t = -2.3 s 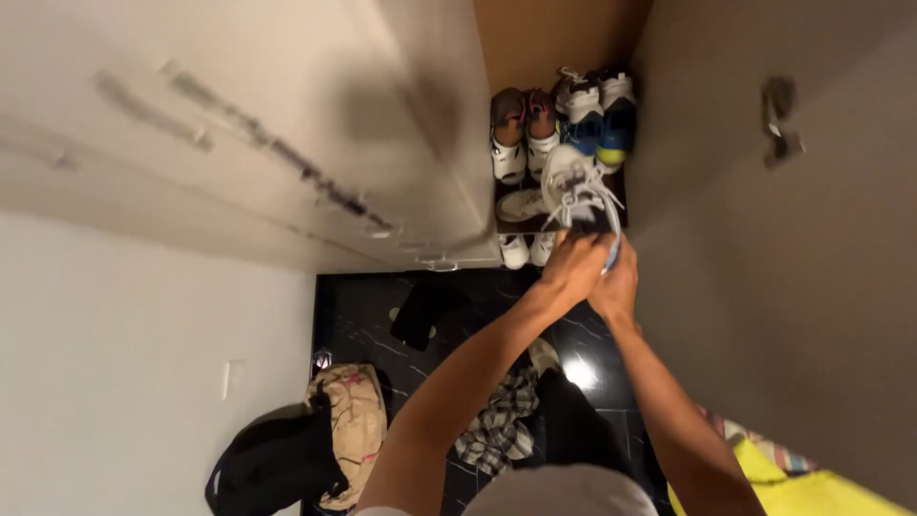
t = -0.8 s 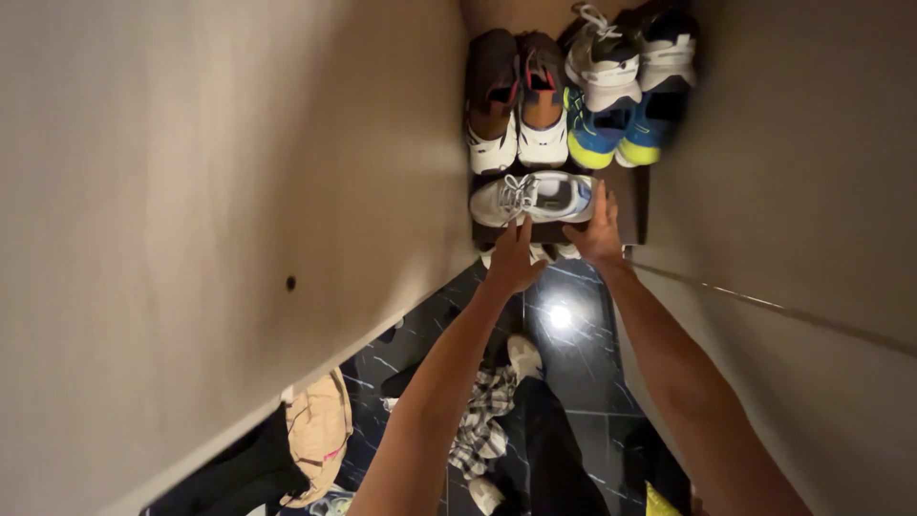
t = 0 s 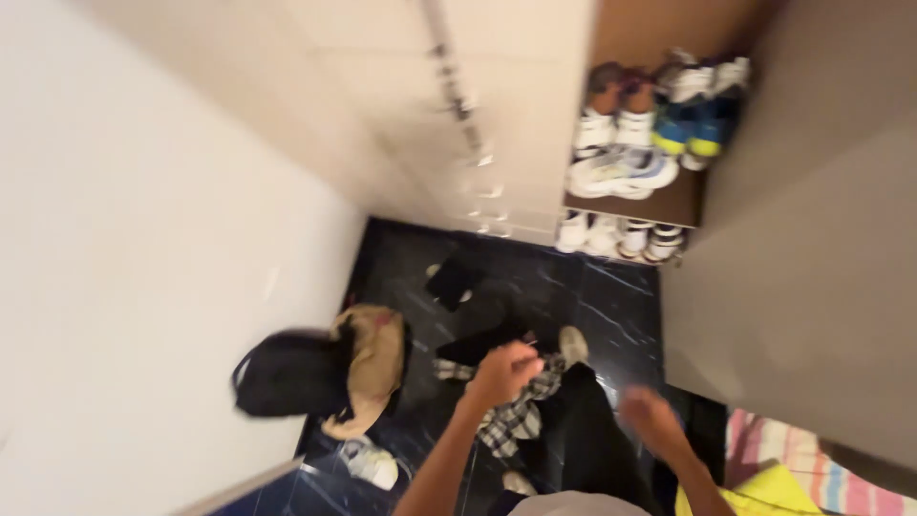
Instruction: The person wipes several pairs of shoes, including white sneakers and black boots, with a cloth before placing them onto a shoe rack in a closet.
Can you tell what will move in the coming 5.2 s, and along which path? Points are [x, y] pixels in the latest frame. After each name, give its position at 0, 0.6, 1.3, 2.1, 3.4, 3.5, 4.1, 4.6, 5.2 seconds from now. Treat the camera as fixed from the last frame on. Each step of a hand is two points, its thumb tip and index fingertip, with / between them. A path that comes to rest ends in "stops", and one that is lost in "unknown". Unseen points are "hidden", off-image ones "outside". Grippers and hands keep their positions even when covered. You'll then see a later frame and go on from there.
white sneaker with blue and yellow accents: [370, 463] [370, 463] [370, 463] [360, 460] [408, 400] [408, 401] [387, 409] [295, 502] outside
black and white plaid cloth: [509, 409] [509, 409] [509, 409] [509, 409] [510, 395] [516, 388] [440, 382] outside outside
left hand: [538, 365]/[535, 358] outside [418, 504]/[411, 506] outside [417, 417]/[412, 425] [415, 418]/[411, 425] [387, 434]/[375, 426] [268, 515]/[279, 504] outside
right hand: [628, 400]/[622, 396] outside [487, 443]/[494, 437] [377, 477]/[390, 459] [485, 390]/[481, 362] [493, 372]/[495, 363] [456, 341]/[453, 342] [290, 428]/[271, 416] [436, 395]/[429, 403]

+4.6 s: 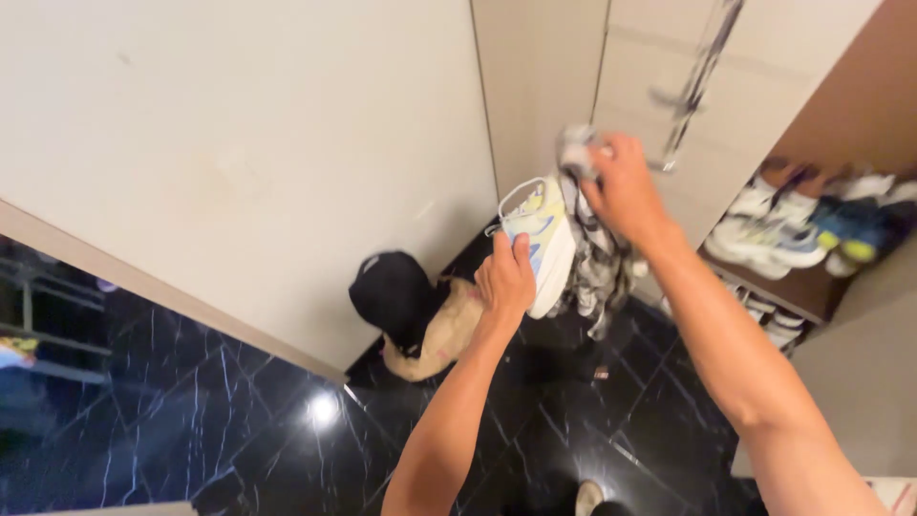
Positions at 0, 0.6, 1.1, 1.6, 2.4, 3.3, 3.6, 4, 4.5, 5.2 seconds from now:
white sneaker with blue and yellow accents: [540, 241] [738, 201] [738, 152] [718, 60] [802, 37] [741, 33] [794, 47] [798, 61] [786, 38] [724, 103]
black and white plaid cloth: [595, 244] [732, 279] [738, 218] [640, 265] [685, 236] [685, 257] [756, 220] [791, 201] [786, 181] [738, 253]
left hand: [523, 237]/[513, 250] [658, 177]/[645, 202] [649, 168]/[637, 196] [626, 120]/[618, 148] [686, 97]/[675, 122] [671, 88]/[668, 113] [771, 133]/[747, 102] [749, 112]/[753, 99] [739, 53]/[728, 51] [643, 80]/[641, 82]
right hand: [581, 177]/[584, 157] [762, 123]/[789, 95] [777, 112]/[801, 98] [645, 226]/[651, 219] [690, 212]/[703, 205] [703, 220]/[723, 203] [774, 150]/[823, 143] [746, 167]/[770, 140] [842, 107]/[876, 85] [735, 193]/[788, 195]

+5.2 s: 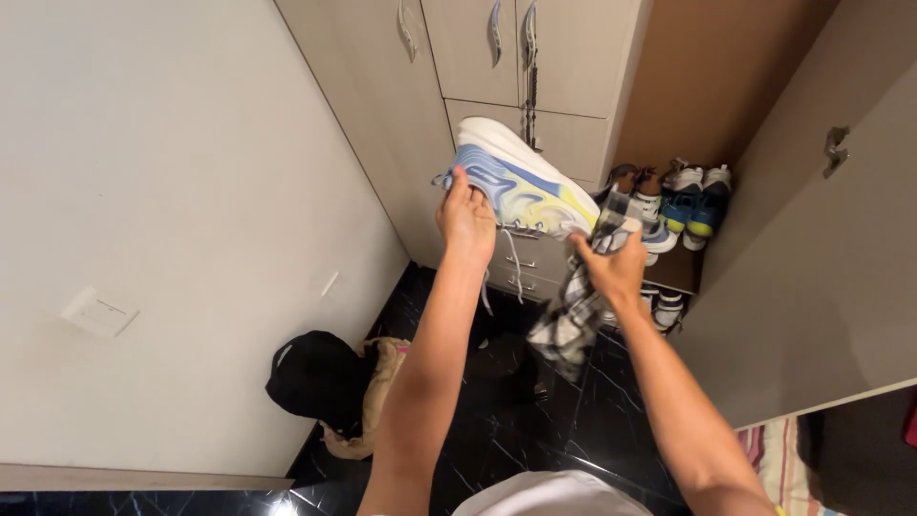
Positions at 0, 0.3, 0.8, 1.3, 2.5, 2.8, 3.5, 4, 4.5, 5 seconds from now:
white sneaker with blue and yellow accents: [521, 183] [529, 194] [518, 215] [539, 194] [525, 203] [534, 188] [544, 190] [492, 192] [501, 197] [511, 203]
black and white plaid cloth: [587, 287] [625, 268] [591, 235] [560, 247] [569, 282] [547, 328] [574, 312] [543, 323] [531, 260] [500, 318]
left hand: [462, 165]/[464, 162] [527, 214]/[518, 207] [531, 211]/[548, 211] [503, 207]/[535, 201] [483, 209]/[519, 196] [464, 211]/[503, 195] [512, 222]/[486, 199] [465, 201]/[464, 210] [475, 214]/[492, 195] [464, 189]/[466, 185]
right hand: [570, 237]/[609, 230] [606, 208]/[635, 186] [568, 229]/[556, 201] [543, 246]/[538, 237] [569, 220]/[564, 205] [520, 268]/[547, 245] [599, 216]/[600, 218] [561, 245]/[553, 253] [518, 161]/[511, 152] [503, 291]/[520, 287]

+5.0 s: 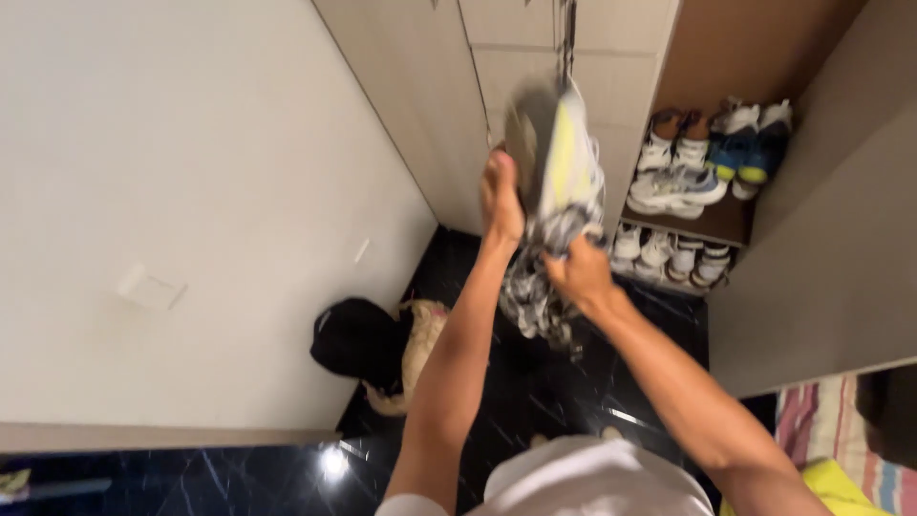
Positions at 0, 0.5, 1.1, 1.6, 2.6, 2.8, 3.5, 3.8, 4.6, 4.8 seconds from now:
white sneaker with blue and yellow accents: [559, 155] [506, 142] [498, 150] [500, 141] [477, 162] [470, 169] [498, 202] [554, 198] [711, 191] [695, 180]
black and white plaid cloth: [547, 280] [564, 278] [577, 302] [516, 306] [527, 299] [514, 310] [538, 307] [552, 329] stops
left hand: [508, 142]/[506, 139] [502, 155]/[458, 133] [467, 169]/[445, 156] [462, 171]/[440, 156] [422, 176]/[445, 165] [400, 175]/[433, 166] [447, 196]/[458, 197] [546, 197]/[522, 191] [702, 176]/[678, 171] [697, 184]/[680, 179]
right hand: [548, 251]/[565, 246] [563, 238]/[572, 227] [511, 240]/[528, 225] [494, 233]/[497, 216] [509, 276]/[532, 264] [521, 271]/[529, 257] [546, 237]/[546, 233] [626, 222]/[614, 210] [756, 169]/[769, 153] [736, 154]/[742, 142]

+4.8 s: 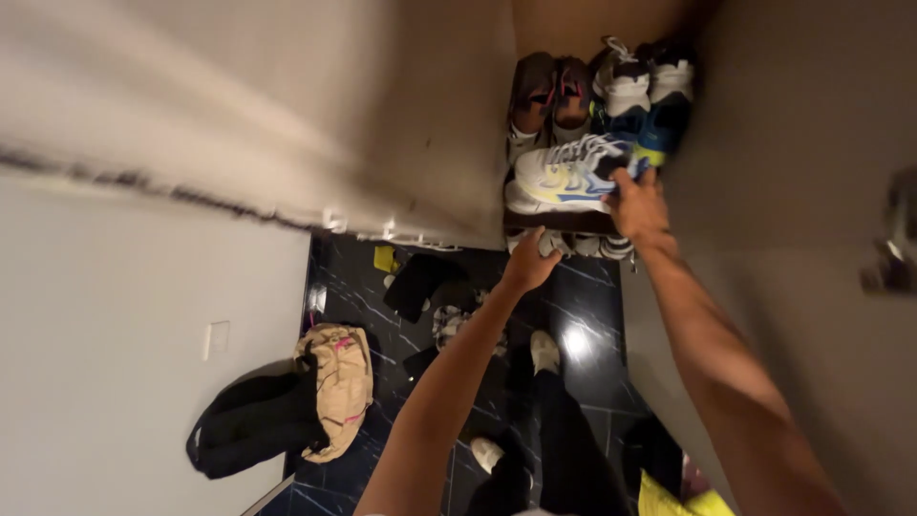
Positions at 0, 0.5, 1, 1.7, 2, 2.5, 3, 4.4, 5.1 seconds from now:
white sneaker with blue and yellow accents: [576, 172] [554, 165] [558, 152] [556, 135] stops
black and white plaid cloth: [461, 324] [461, 324] [461, 324] [461, 324] [461, 324] [461, 324] [461, 324] [469, 349] [480, 328]
left hand: [561, 250]/[543, 227] [572, 203]/[547, 177] [576, 201]/[547, 174] [484, 384]/[490, 382] outside outside outside [423, 374]/[419, 367] [436, 365]/[430, 357]
right hand: [605, 199]/[613, 178] [584, 167]/[584, 137] [584, 170]/[602, 116] [591, 359]/[614, 321] [575, 513]/[572, 491] outside [511, 514]/[518, 471] [478, 338]/[485, 333] [479, 319]/[487, 314]

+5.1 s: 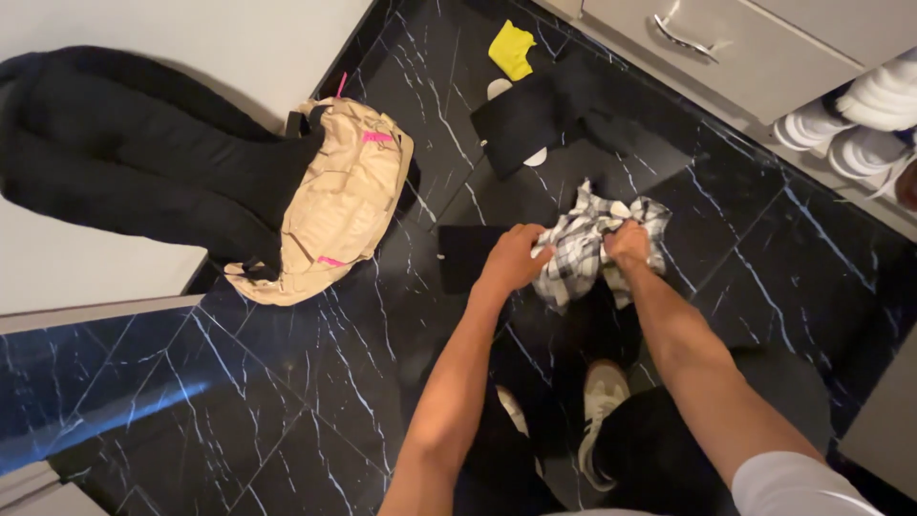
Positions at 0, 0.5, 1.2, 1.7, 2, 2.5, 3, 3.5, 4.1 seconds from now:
black and white plaid cloth: [599, 247] [597, 249] [494, 208] hidden hidden hidden hidden hidden hidden
tall black heeled boot: [487, 258] [488, 251] [446, 175] outside hidden hidden hidden hidden hidden
left hand: [554, 250]/[543, 233] [552, 246]/[541, 226] [431, 162]/[384, 140] unknown
right hand: [613, 230]/[625, 230] [583, 254]/[615, 232] [533, 215]/[526, 162] unknown

